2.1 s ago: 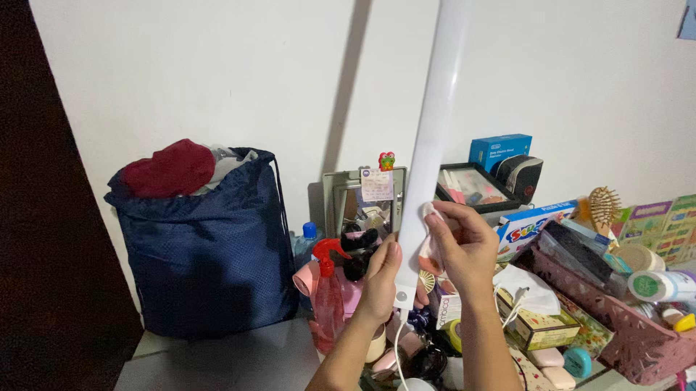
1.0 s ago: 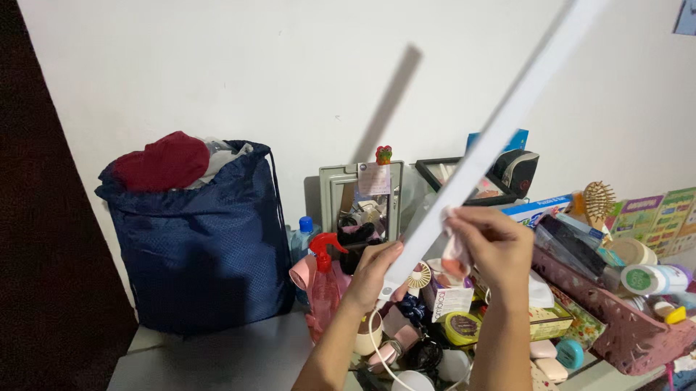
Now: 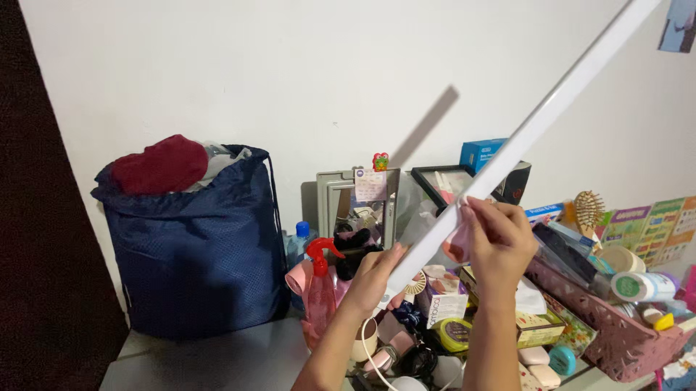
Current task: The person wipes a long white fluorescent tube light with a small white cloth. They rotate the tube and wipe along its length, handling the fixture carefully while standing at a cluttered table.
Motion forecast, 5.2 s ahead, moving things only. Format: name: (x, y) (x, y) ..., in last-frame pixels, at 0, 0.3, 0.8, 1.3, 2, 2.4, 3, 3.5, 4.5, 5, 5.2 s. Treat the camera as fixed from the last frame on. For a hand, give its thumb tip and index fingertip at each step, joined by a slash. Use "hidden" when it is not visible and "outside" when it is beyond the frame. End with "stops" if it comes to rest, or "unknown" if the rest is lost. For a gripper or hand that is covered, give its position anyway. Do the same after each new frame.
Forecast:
long white tube light with cord: (520, 141) (503, 139) (507, 142) (483, 128) (542, 166) (526, 148) (498, 137) (517, 142) (518, 153) (523, 153) (530, 158)
small white cloth: (460, 226) (423, 239) (444, 225) (399, 252) (501, 225) (471, 223) (430, 247) (465, 225) (462, 226) (405, 253) (426, 238)
left hand: (395, 245)/(419, 264) (386, 243)/(413, 249) (406, 248)/(414, 268) (376, 235)/(402, 256) (400, 255)/(411, 281) (400, 260)/(401, 241) (401, 277)/(393, 257) (408, 281)/(400, 260) (404, 277)/(405, 253) (407, 280)/(404, 252) (402, 278)/(405, 246)
right hand: (466, 211)/(474, 196) (427, 235)/(419, 220) (449, 217)/(449, 199) (404, 246)/(397, 227) (511, 205)/(533, 202) (478, 207)/(489, 203) (419, 245)/(420, 234) (467, 211)/(473, 203) (464, 211)/(473, 202) (401, 240)/(403, 230) (421, 227)/(424, 217)

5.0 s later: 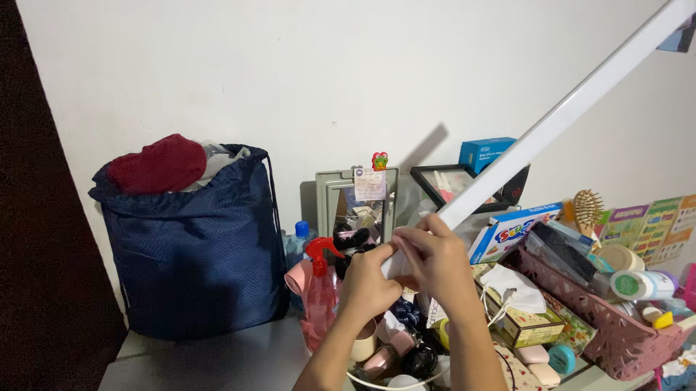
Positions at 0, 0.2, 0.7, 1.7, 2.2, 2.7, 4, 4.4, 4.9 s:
long white tube light with cord: (522, 152) (529, 157) (541, 168) (522, 158) (495, 141) (495, 141) (490, 137) (462, 138) (519, 165)
small white cloth: (405, 253) (425, 238) (460, 224) (444, 231) (400, 239) (436, 231) (430, 219) (403, 228) (482, 218)
right hand: (400, 240)/(402, 230) (420, 226)/(423, 217) (464, 208)/(471, 199) (446, 219)/(451, 206) (402, 245)/(400, 228) (435, 220)/(440, 208) (429, 219)/(436, 217) (401, 233)/(407, 229) (486, 202)/(491, 201)

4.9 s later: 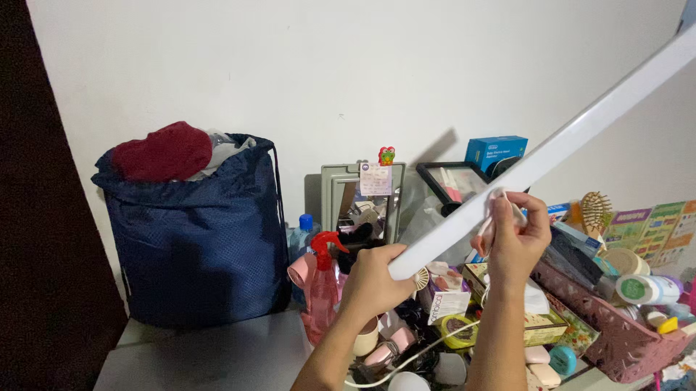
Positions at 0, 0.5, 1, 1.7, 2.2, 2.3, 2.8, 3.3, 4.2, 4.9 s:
long white tube light with cord: (536, 164) (547, 177) (540, 173) (529, 168) (525, 167) (521, 169) (521, 168) (515, 168) (516, 173) (513, 166)
small white cloth: (494, 216) (474, 219) (468, 221) (459, 221) (463, 215) (455, 222) (464, 215) (460, 222) (453, 230) (453, 228)
right hand: (500, 201)/(505, 200) (465, 209)/(465, 207) (455, 218)/(457, 211) (450, 213)/(456, 211) (449, 212)/(454, 211) (439, 218)/(447, 214) (454, 211)/(458, 211) (451, 219)/(453, 218) (440, 231)/(443, 227) (443, 228)/(442, 225)

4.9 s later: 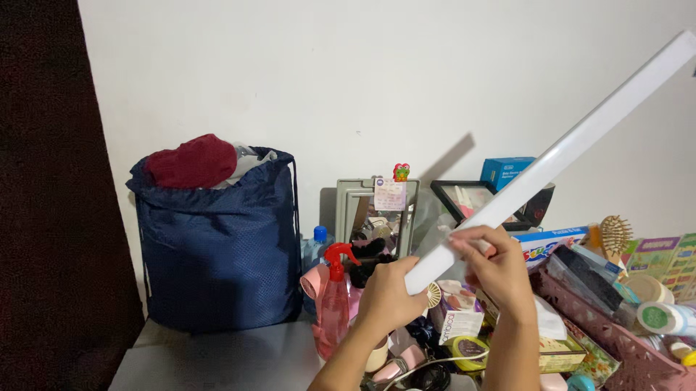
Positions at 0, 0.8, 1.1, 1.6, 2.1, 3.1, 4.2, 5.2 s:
long white tube light with cord: (525, 185) (529, 180) (525, 179) (531, 175) (520, 168) (521, 169) (530, 175) (534, 183)
small white cloth: (465, 244) (454, 247) (457, 241) (457, 243) (449, 250) (470, 249) (455, 252) (456, 241)
right hand: (456, 243)/(454, 240) (438, 248)/(439, 243) (441, 240)/(442, 237) (441, 243)/(442, 237) (434, 253)/(434, 243) (460, 249)/(458, 240) (440, 251)/(445, 242) (441, 241)/(444, 234)

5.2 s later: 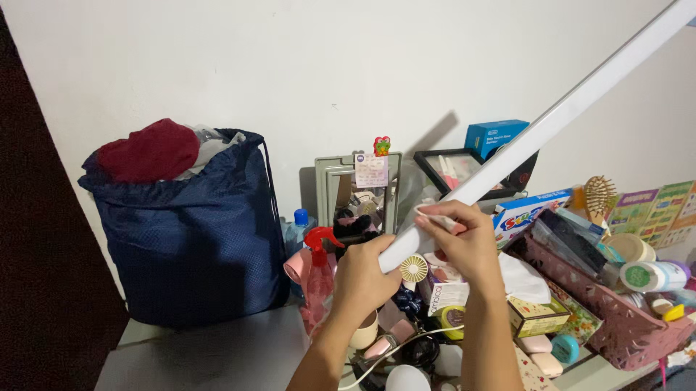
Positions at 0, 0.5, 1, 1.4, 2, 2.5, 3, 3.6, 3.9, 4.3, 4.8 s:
long white tube light with cord: (517, 152) (525, 150) (524, 155) (519, 151) (522, 158) (522, 152) (516, 151) (516, 166) (521, 157) (521, 152) (507, 164)
small white cloth: (437, 219) (441, 215) (450, 211) (458, 211) (462, 207) (470, 211) (461, 213) (469, 212) (466, 213) (450, 218) (460, 217)
right hand: (421, 221)/(424, 213) (425, 213)/(428, 210) (438, 207)/(441, 203) (447, 201)/(451, 204) (457, 192)/(463, 189) (462, 195)/(471, 196) (451, 203)/(458, 204) (465, 193)/(479, 196) (465, 196)/(476, 200) (456, 201)/(467, 203) (455, 197)/(459, 197)

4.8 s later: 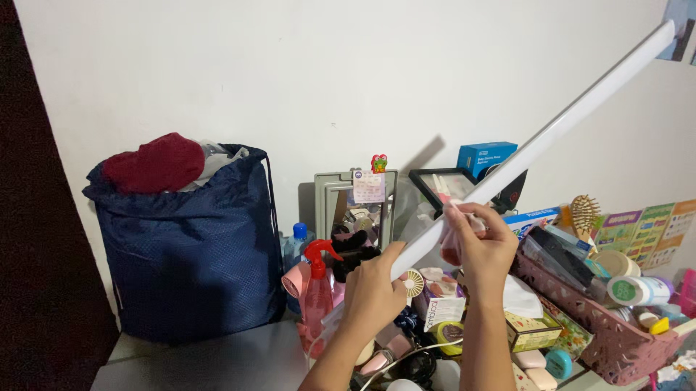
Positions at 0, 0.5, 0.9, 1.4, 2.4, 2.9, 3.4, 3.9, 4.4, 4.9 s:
long white tube light with cord: (499, 179) (508, 181) (504, 180) (498, 182) (514, 179) (515, 173) (515, 171) (507, 170) (505, 162) (505, 157)
left hand: (396, 280)/(406, 247) (395, 277)/(404, 246) (392, 278)/(402, 245) (396, 275)/(400, 244) (398, 275)/(401, 244) (398, 274)/(399, 247) (400, 277)/(399, 254) (406, 282)/(398, 255) (399, 282)/(395, 247) (411, 268)/(402, 225)
right hand: (452, 209)/(455, 209) (462, 213)/(465, 211) (455, 214)/(457, 215) (457, 208)/(459, 213) (471, 207)/(474, 208) (459, 217)/(463, 214) (458, 220)/(461, 216) (453, 225)/(456, 219) (461, 223)/(468, 222) (449, 231)/(454, 225)

